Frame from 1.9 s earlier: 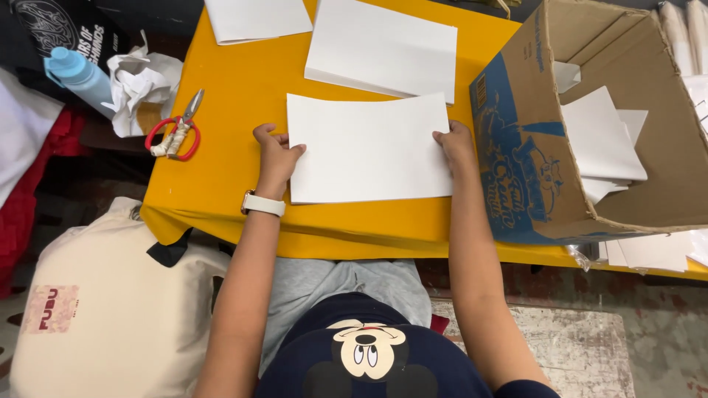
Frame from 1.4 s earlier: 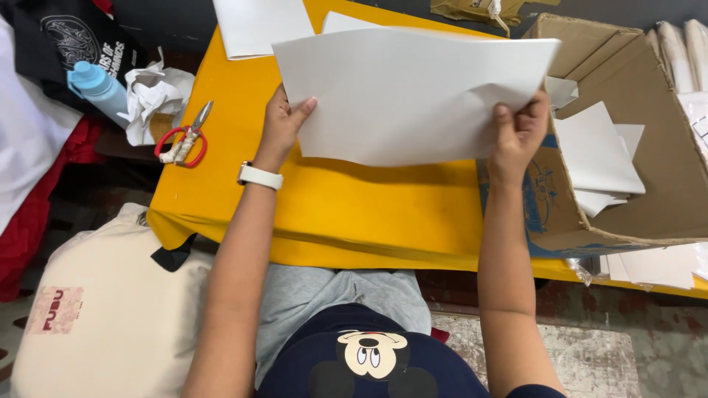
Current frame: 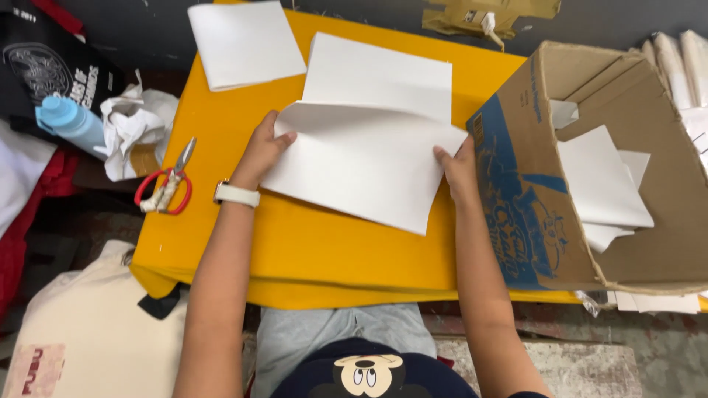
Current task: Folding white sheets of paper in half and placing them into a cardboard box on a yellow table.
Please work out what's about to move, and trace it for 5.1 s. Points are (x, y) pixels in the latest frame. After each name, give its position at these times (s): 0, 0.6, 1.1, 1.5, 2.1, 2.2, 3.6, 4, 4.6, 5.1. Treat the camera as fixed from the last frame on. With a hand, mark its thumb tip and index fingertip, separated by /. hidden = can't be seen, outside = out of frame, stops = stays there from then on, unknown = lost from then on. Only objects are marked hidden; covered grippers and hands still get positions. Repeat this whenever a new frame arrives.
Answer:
bunch of white paper sheets: (360, 161) (379, 80) (394, 82) (402, 82) (404, 83) (405, 84) (379, 184) (369, 175) (392, 191) (371, 183)
left hand: (299, 132)/(292, 114) (323, 63)/(314, 53) (327, 68)/(319, 58) (328, 69)/(318, 57) (331, 70)/(321, 59) (331, 68)/(322, 56) (296, 173)/(290, 167) (302, 167)/(283, 153) (318, 180)/(305, 169) (301, 168)/(289, 147)
right hand: (433, 147)/(461, 127) (426, 63)/(441, 31) (353, 30)/(350, 12) (359, 31)/(355, 17) (361, 32)/(358, 16) (364, 32)/(360, 25) (459, 171)/(483, 154) (454, 182)/(466, 169) (487, 184)/(504, 178) (443, 203)/(462, 182)

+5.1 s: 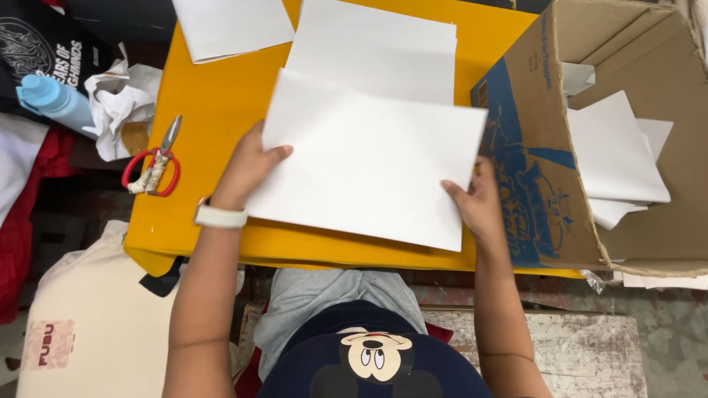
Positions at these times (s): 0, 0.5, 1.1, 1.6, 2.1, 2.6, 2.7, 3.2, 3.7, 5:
bunch of white paper sheets: (367, 161) (348, 174) (344, 172) (367, 178) (378, 179) (383, 180) (382, 179) (384, 190) (381, 189) (392, 173)
left hand: (292, 147)/(280, 124) (298, 145)/(287, 127) (263, 170)/(257, 159) (328, 191)/(335, 191) (372, 214)/(374, 208) (388, 220)/(381, 211) (393, 219)/(380, 210) (364, 197)/(367, 188) (358, 195)/(365, 193) (358, 191)/(352, 164)
right hand: (444, 181)/(465, 158) (348, 121)/(350, 90) (314, 96)/(313, 86) (368, 114)/(352, 124) (395, 135)/(380, 139) (403, 142)/(386, 145) (403, 144)/(386, 145) (362, 150)/(352, 118) (367, 145)/(365, 112) (339, 97)/(342, 134)

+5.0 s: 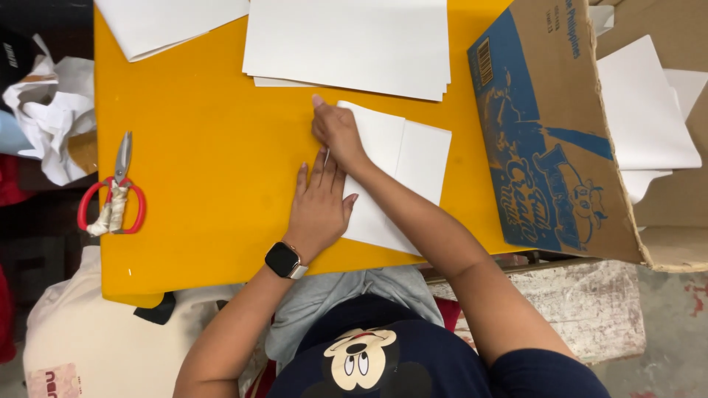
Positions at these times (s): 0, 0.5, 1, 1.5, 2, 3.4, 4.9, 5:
bunch of white paper sheets: (393, 171) (386, 177) (390, 177) (390, 178) (383, 179) (387, 174) (394, 181) (408, 178)
left hand: (357, 195)/(345, 163) (344, 225)/(324, 187) (334, 208)/(329, 179) (331, 208)/(329, 181) (327, 250)/(322, 218) (325, 121)/(331, 118) (365, 169)/(350, 145) (358, 183)/(347, 154)
right hand: (320, 92)/(330, 136) (312, 78)/(330, 106) (322, 73)/(325, 106) (326, 86)/(318, 123) (331, 78)/(337, 112) (314, 122)/(320, 160) (451, 195)/(461, 173) (453, 195)/(475, 165)

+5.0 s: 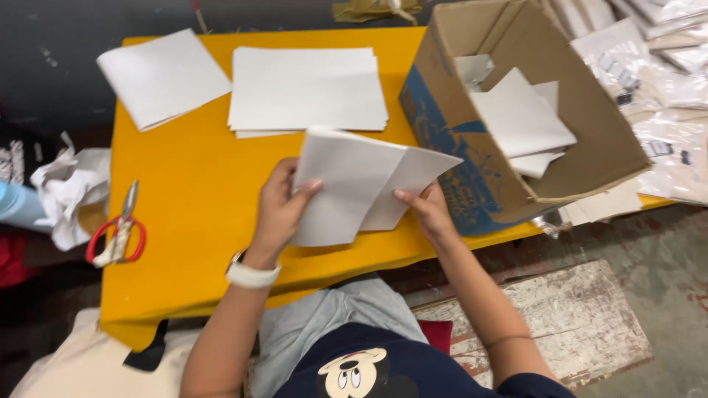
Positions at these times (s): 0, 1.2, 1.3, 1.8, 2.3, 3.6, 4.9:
bunch of white paper sheets: (360, 186) (524, 100) (510, 93) stops
bunch of white paper sheets: (308, 88) (308, 88) (308, 88) (305, 90) (303, 90) (292, 173) (319, 146)
left hand: (313, 182)/(302, 162) (511, 121)/(514, 103) (409, 92)/(409, 75) (275, 131)/(278, 116) (275, 121)/(275, 121) (227, 168)/(165, 158) (270, 184)/(256, 173)
right hand: (395, 191)/(409, 168) (390, 209)/(390, 197) (405, 202)/(405, 189) (399, 179)/(397, 172) (389, 171)/(389, 168) (356, 138)/(356, 132) (392, 147)/(405, 127)

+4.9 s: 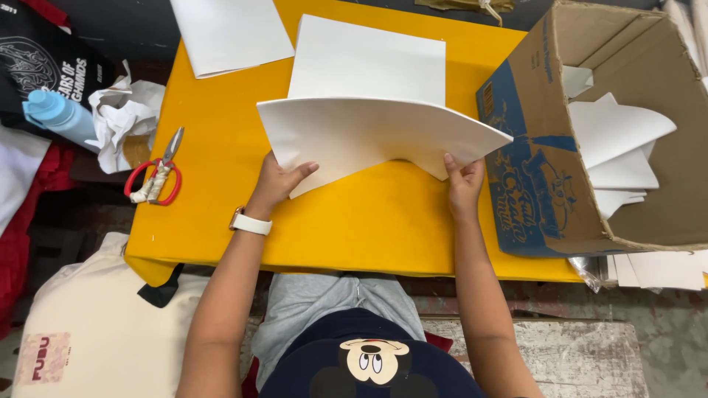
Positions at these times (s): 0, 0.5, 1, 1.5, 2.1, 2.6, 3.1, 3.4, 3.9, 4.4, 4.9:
bunch of white paper sheets: (374, 133) (382, 141) (350, 183) (365, 178) (348, 176) (388, 137) (364, 152) (378, 137) (387, 148) (351, 184) (352, 191)
left hand: (317, 161)/(306, 146) (299, 151)/(300, 156) (291, 167)/(283, 158) (302, 192)/(304, 166) (272, 157)/(255, 141) (280, 141)/(274, 133) (278, 149)/(273, 131) (286, 153)/(284, 133) (278, 153)/(279, 144) (302, 120)/(317, 112) (323, 176)/(326, 178)
right hand: (450, 152)/(470, 134) (458, 154)/(471, 140) (415, 200)/(423, 184) (427, 207)/(431, 195) (421, 180)/(424, 167) (480, 160)/(510, 137) (443, 181)/(456, 161) (453, 174)/(477, 152) (457, 175)/(470, 155) (384, 135)/(379, 91) (393, 167)/(376, 157)

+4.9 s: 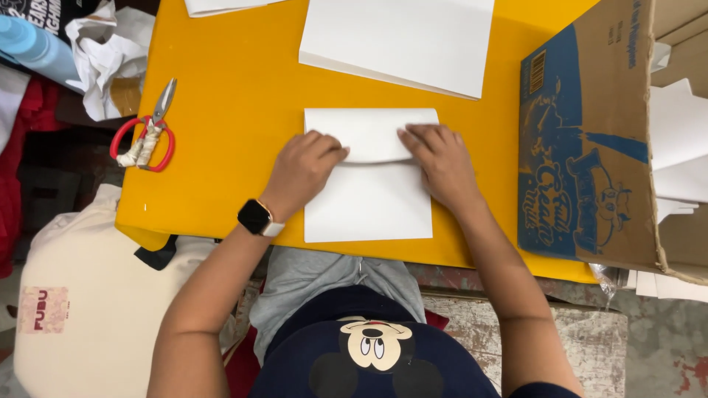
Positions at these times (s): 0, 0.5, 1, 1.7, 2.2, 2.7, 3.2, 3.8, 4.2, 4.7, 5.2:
left hand: (338, 152)/(342, 155) (330, 178)/(336, 181) (358, 170)/(357, 147) (368, 169)/(362, 128) (361, 172)/(359, 126) (365, 170)/(361, 126) (354, 138)/(361, 111) (346, 144)/(335, 109) (347, 150)/(337, 112) (340, 147)/(332, 114) (353, 120)/(361, 93)
right hand: (419, 147)/(401, 133) (408, 184)/(397, 168) (406, 186)/(394, 168) (391, 171)/(387, 156) (358, 149)/(357, 110) (365, 143)/(363, 109) (366, 136)/(360, 119) (427, 123)/(430, 97) (354, 69)/(349, 88) (443, 71)/(422, 97) (402, 47)/(383, 83)

